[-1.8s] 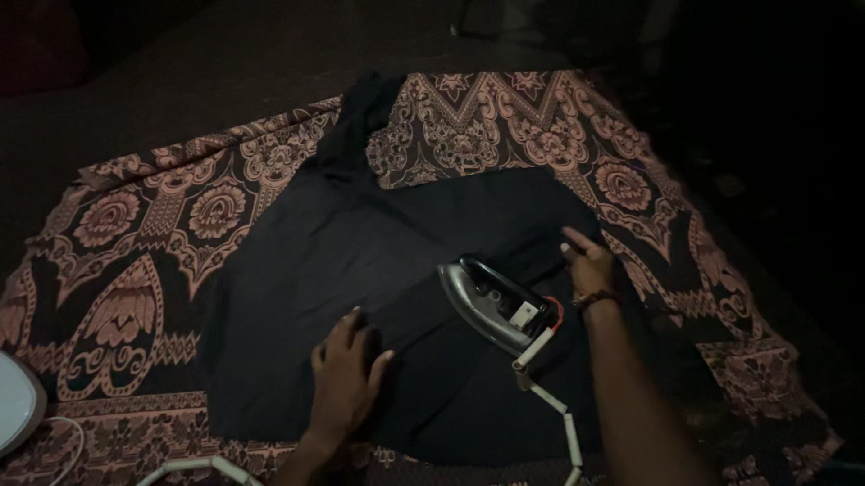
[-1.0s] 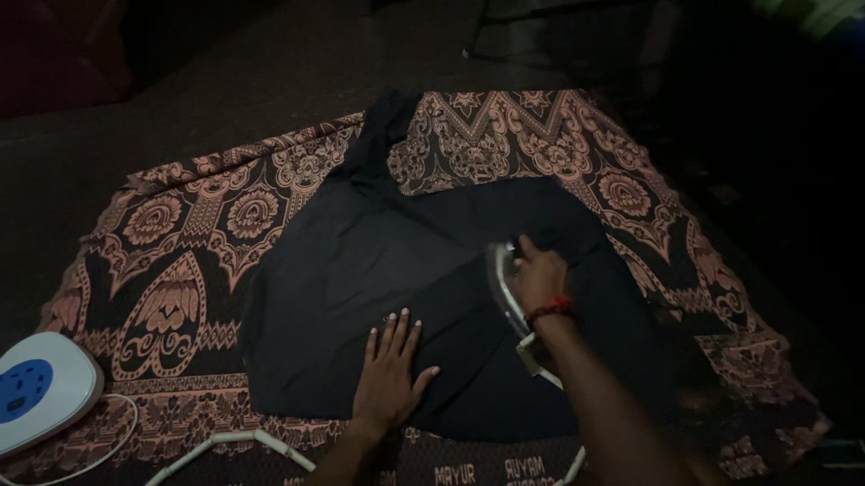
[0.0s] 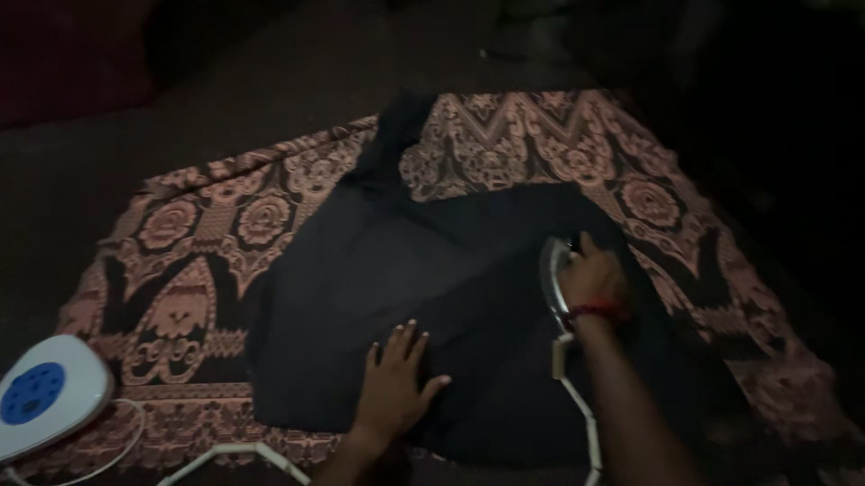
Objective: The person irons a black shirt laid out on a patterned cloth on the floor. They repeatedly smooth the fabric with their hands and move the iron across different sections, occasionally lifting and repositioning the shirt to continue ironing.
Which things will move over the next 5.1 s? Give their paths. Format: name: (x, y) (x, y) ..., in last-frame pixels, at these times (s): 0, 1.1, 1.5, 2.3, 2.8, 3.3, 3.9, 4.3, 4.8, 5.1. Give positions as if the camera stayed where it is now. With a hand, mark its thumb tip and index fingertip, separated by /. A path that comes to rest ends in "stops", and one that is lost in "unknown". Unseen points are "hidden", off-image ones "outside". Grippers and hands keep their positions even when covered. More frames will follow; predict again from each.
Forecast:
metal clothes iron with black handle: (568, 281) (582, 290) (572, 292) (608, 290) (698, 318) (716, 319) (733, 347) stops
black long-sleeved shirt: (443, 308) (443, 308) (443, 308) (443, 308) (443, 308) (443, 308) (452, 325) (442, 331) (432, 429) (463, 439)
left hand: (447, 378)/(421, 334) (455, 398)/(424, 335) (457, 399)/(426, 335) (456, 381)/(427, 331) (442, 369)/(419, 320) (436, 365)/(415, 320) (420, 357)/(409, 338) (384, 316)/(418, 346) (366, 340)/(365, 351) (352, 361)/(344, 368)
right hand: (573, 257)/(586, 236) (586, 261)/(593, 246) (578, 261)/(588, 251) (613, 257)/(621, 243) (709, 287)/(725, 282) (735, 287)/(753, 299) (574, 285)/(586, 265) (504, 286)/(499, 257) outside outside

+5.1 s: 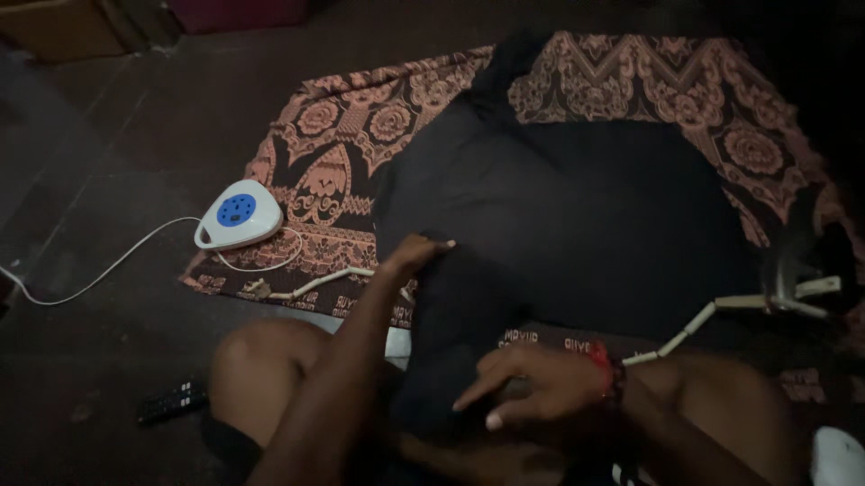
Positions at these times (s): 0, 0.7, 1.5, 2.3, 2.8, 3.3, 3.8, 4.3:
black long-sleeved shirt: (554, 227) (559, 221) (568, 196) (564, 188) (547, 174) (494, 151) (517, 133) (500, 198)
left hand: (450, 241)/(439, 251) (437, 258)/(412, 264) (440, 203)/(456, 217) (430, 222)/(481, 219) (408, 185)/(440, 181) (337, 150)/(366, 136) (491, 179)/(497, 178) (571, 263)/(580, 259)
right hand: (494, 426)/(464, 409) (572, 304)/(579, 329) (588, 256)/(573, 265) (538, 260)/(520, 224) (624, 274)/(606, 246) (648, 193)/(649, 199) outside (607, 245)/(588, 257)

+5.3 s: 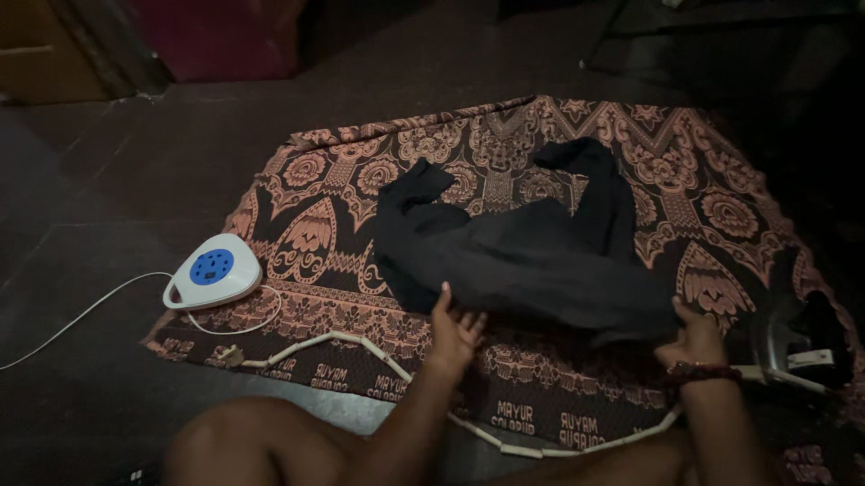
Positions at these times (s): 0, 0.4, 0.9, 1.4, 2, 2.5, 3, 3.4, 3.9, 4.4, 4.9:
black long-sleeved shirt: (530, 267) (535, 268) (540, 261) (544, 261) (551, 263) (548, 287) (554, 322) (550, 306) (554, 306) (556, 308) (547, 297)
left hand: (446, 289)/(465, 299) (486, 275)/(494, 297) (518, 269)/(526, 320) (431, 256)/(443, 268) (512, 306)/(519, 318) (444, 294)/(492, 301) (470, 301)/(430, 291) (477, 322)/(466, 316) (487, 310)/(487, 311) (455, 263)/(473, 291) (467, 298)/(439, 255)
right hand: (677, 296)/(660, 289) (607, 320)/(640, 282) (598, 310)/(591, 287) (647, 313)/(641, 289) (555, 327)/(582, 273) (544, 369)/(551, 372) (537, 357)/(538, 359) (496, 355)/(517, 330) (509, 339)/(522, 320) (516, 445)/(490, 427) (560, 307)/(549, 312)

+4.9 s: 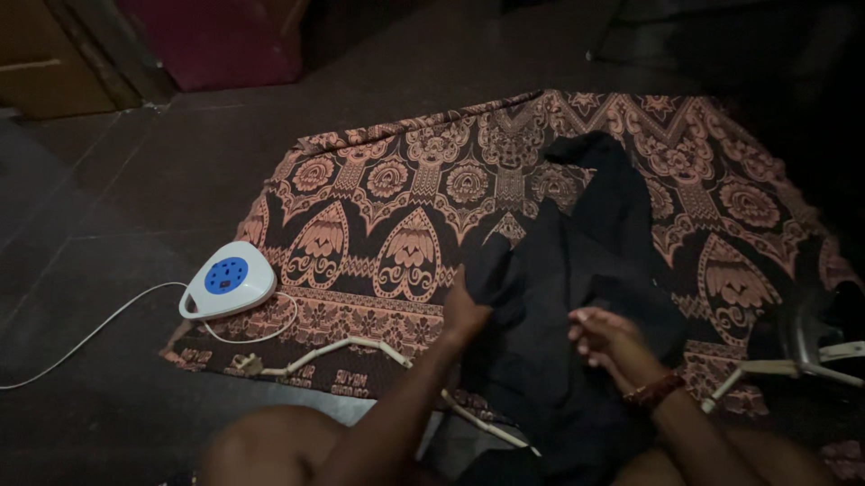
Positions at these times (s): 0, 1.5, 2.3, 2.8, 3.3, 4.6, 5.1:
black long-sleeved shirt: (570, 304) (571, 319) (569, 319) (557, 310) (490, 245) (475, 256) (475, 254)
left hand: (487, 305)/(458, 262) (480, 303)/(487, 308) (523, 372)/(549, 324) (462, 287)/(472, 277) (358, 244)/(332, 231) (531, 285)/(530, 269) (501, 241)/(497, 257)
right hand: (585, 314)/(573, 319) (527, 340)/(523, 340) (562, 305)/(567, 312) (611, 250)/(599, 268) (384, 147)/(391, 123) (582, 208)/(606, 211) (595, 208)/(616, 212)

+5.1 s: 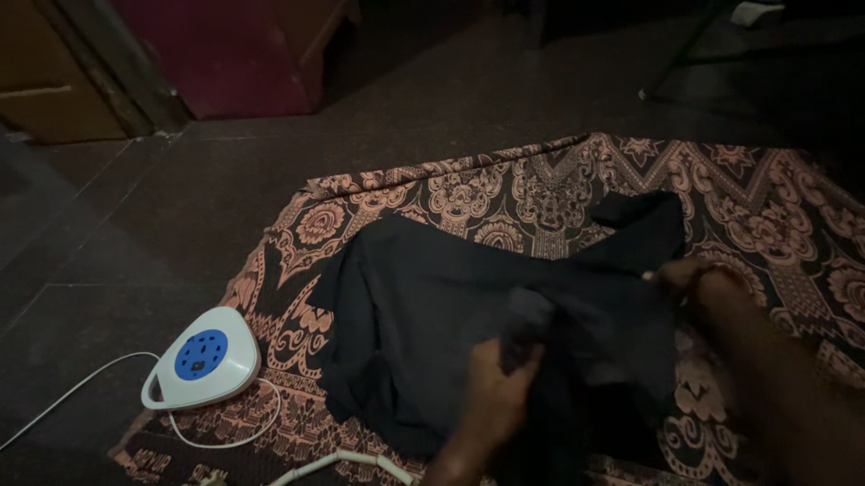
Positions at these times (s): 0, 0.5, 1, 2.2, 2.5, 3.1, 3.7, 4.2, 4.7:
black long-sleeved shirt: (497, 331) (580, 337) (568, 332) (578, 334) (597, 333) (600, 337) (599, 333) (596, 342) (561, 341)
left hand: (537, 351)/(530, 369) outside/(594, 417) outside (406, 362)/(365, 344) (365, 342)/(365, 346) (390, 358)/(361, 346) (387, 383)/(371, 378) (393, 353)/(374, 332) (384, 335)/(386, 323)
right hand: (643, 269)/(668, 273) (707, 254)/(744, 220) (708, 461)/(727, 462) (744, 423)/(742, 411) (785, 437)/(800, 408) (719, 414)/(755, 374) (552, 476)/(537, 438) (551, 446)/(548, 436) (470, 376)/(467, 369)

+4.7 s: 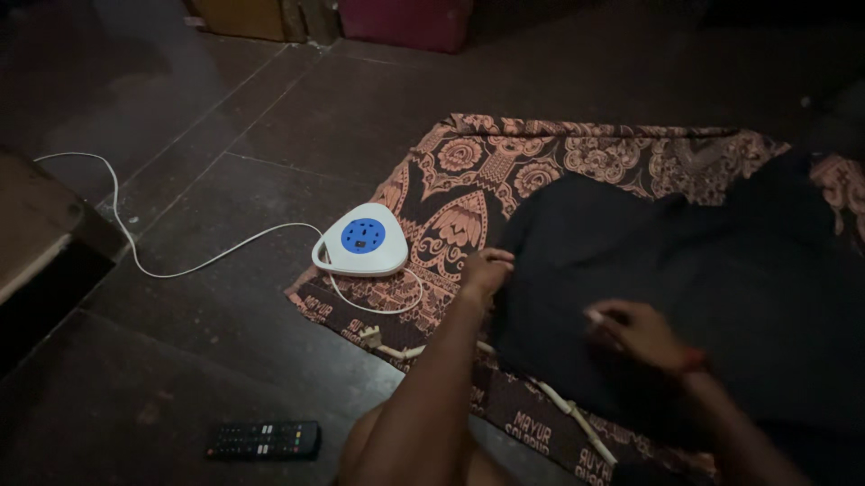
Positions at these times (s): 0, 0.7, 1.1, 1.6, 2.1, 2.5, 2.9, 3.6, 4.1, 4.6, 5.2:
black long-sleeved shirt: (689, 308) (678, 304) (676, 300) (682, 304) (675, 304) (679, 301) (676, 304) (673, 296) (704, 304) (718, 343) (682, 329)
left hand: (510, 267)/(510, 258) (499, 278)/(497, 283) (503, 265)/(495, 257) (519, 280)/(495, 248) (520, 278)/(505, 244) (497, 271)/(496, 254) (498, 275)/(500, 244) (508, 285)/(486, 237) (540, 323)/(515, 304) (507, 329)/(487, 301) (477, 324)/(475, 292)
right hand: (596, 315)/(587, 311) (501, 263)/(531, 280) (540, 268)/(538, 276) (535, 275)/(539, 283) (540, 272)/(547, 269) (582, 277)/(578, 273) (535, 262)/(524, 241) (520, 252)/(524, 225) (698, 450)/(685, 424) outside/(654, 470) (860, 478)/(835, 459)

